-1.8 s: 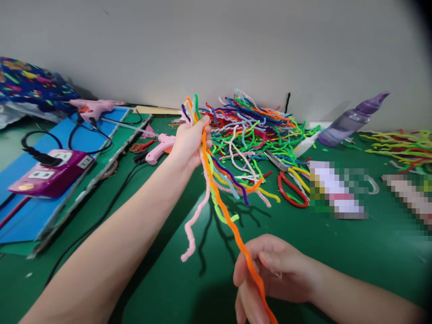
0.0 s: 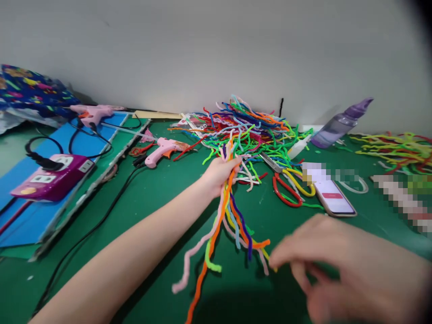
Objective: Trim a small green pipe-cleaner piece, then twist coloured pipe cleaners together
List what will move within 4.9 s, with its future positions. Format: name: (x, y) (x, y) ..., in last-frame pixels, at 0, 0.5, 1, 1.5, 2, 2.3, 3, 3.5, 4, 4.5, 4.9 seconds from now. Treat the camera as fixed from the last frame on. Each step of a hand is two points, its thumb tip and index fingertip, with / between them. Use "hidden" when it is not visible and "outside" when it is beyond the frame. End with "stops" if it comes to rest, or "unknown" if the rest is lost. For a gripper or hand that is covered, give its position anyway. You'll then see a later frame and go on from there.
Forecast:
bunch of coloured pipe cleaners: (226, 205) (229, 216) (229, 212) (232, 218) (235, 222) (234, 221) (231, 220) stops
left hand: (243, 159)/(238, 166) (246, 170)/(240, 176) (241, 165)/(232, 175) (241, 168)/(245, 185) (247, 177)/(245, 190) (246, 175)/(241, 185) (240, 174)/(239, 183) (244, 176)/(240, 187) (245, 177)/(240, 184) (239, 170)/(244, 177) (238, 167)/(242, 173)
right hand: (302, 297)/(292, 268) (231, 187)/(234, 189) (236, 181)/(236, 186) (246, 170)/(242, 181) (246, 173)/(243, 177) (245, 173)/(243, 174) (241, 178)/(243, 175) (243, 176)/(244, 171) (243, 175)/(245, 170) (259, 161)/(258, 165) (247, 169)/(245, 172)

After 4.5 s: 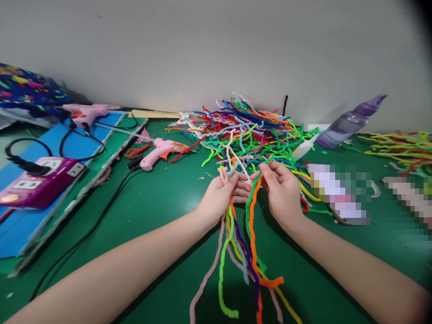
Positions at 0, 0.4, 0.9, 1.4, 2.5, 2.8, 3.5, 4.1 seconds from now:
left hand: (242, 175)/(247, 181) (240, 171)/(245, 178) (254, 182)/(260, 195) (258, 187)/(261, 199) (255, 182)/(257, 187) (254, 181)/(255, 189) (255, 181)/(254, 190) (256, 185)/(253, 194)
right hand: (264, 165)/(263, 169) (251, 174)/(248, 176) (248, 177)/(246, 180) (246, 179)/(248, 185) (248, 181)/(249, 183) (249, 178)/(248, 182) (249, 178)/(248, 182) (247, 180)/(247, 187)

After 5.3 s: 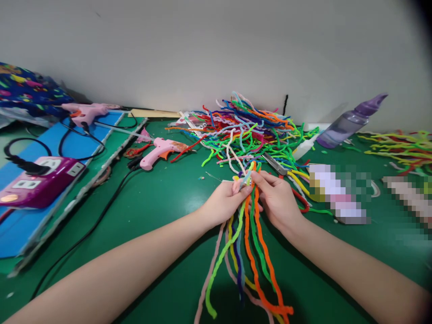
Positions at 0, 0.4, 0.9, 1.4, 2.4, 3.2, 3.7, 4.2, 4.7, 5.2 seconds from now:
bunch of coloured pipe cleaners: (242, 229) (242, 227) (242, 229) (244, 231) (245, 229) (236, 227) (237, 226) (237, 226) (240, 220) (241, 222)
left hand: (261, 188)/(264, 203) (255, 183)/(258, 199) (256, 187)/(264, 201) (254, 196)/(257, 203) (263, 192)/(256, 202) (257, 191)/(252, 198) (252, 202)/(263, 206) (244, 210)/(260, 214) (256, 190)/(262, 191) (259, 188)/(262, 194)
right hand: (254, 175)/(252, 182) (254, 174)/(252, 179) (246, 183)/(243, 184) (245, 185)/(242, 188) (250, 180)/(253, 190) (246, 182)/(247, 197) (244, 183)/(245, 196) (242, 187)/(250, 201) (259, 172)/(259, 183) (252, 178)/(250, 187)

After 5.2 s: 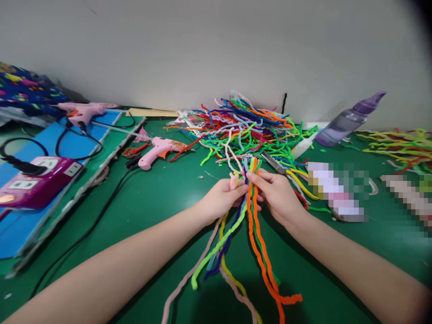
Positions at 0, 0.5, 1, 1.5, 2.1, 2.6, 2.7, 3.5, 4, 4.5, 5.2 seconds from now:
bunch of coloured pipe cleaners: (240, 221) (237, 222) (236, 221) (237, 224) (241, 217) (237, 218) (236, 218) (229, 219) (229, 218) (227, 224) (235, 215)
left hand: (257, 186)/(261, 192) (259, 191)/(255, 199) (254, 187)/(261, 193) (247, 207)/(264, 203) (252, 182)/(248, 189) (247, 178)/(245, 193) (247, 178)/(244, 195) (254, 184)/(247, 202) (251, 180)/(246, 204) (255, 190)/(246, 207) (237, 167)/(246, 164)
right hand: (250, 176)/(248, 186) (249, 177)/(243, 186) (247, 177)/(243, 185) (241, 186)/(240, 192) (254, 172)/(252, 175) (249, 177)/(243, 176) (248, 178)/(244, 179) (250, 176)/(240, 178) (248, 177)/(240, 185) (244, 181)/(235, 188) (251, 173)/(243, 172)

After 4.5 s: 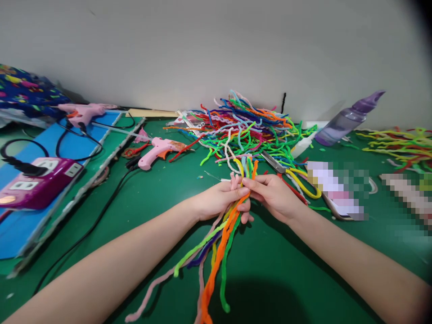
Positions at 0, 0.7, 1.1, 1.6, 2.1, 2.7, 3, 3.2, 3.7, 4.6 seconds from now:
bunch of coloured pipe cleaners: (226, 223) (234, 214) (234, 225) (235, 216) (243, 216) (254, 214) (285, 212) (284, 211) (245, 219) (236, 218)
left hand: (254, 189)/(245, 207) (235, 167)/(245, 164) (235, 166)/(248, 168) (243, 174)/(245, 173) (224, 159)/(229, 161) (221, 158)/(224, 162) (205, 154)/(210, 159) (219, 158)/(224, 164) (237, 171)/(236, 181) (245, 178)/(239, 189)
right hand: (243, 181)/(233, 188) (250, 172)/(242, 171) (235, 192)/(226, 195) (244, 181)/(238, 185) (244, 176)/(238, 180) (243, 180)/(238, 186) (247, 176)/(243, 184) (251, 171)/(246, 178) (248, 175)/(240, 174) (248, 178)/(247, 188)

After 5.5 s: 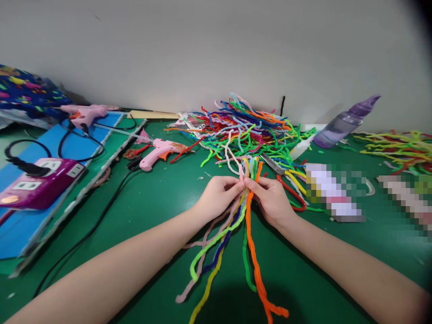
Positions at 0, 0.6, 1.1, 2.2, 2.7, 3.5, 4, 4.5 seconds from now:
bunch of coloured pipe cleaners: (238, 218) (236, 216) (235, 216) (238, 217) (240, 219) (240, 229) stops
left hand: (248, 184)/(248, 195) (245, 179)/(242, 181) (244, 181)/(242, 180) (250, 187)/(250, 196) (254, 191)/(248, 201) (250, 201)/(242, 206) (237, 223)/(233, 229) (231, 236)/(224, 236)
right hand: (248, 181)/(240, 180) (248, 179)/(242, 181) (246, 180)/(245, 188) (247, 178)/(240, 176) (245, 180)/(239, 180) (247, 184)/(237, 187) (245, 187)/(236, 192) (241, 188)/(234, 193)

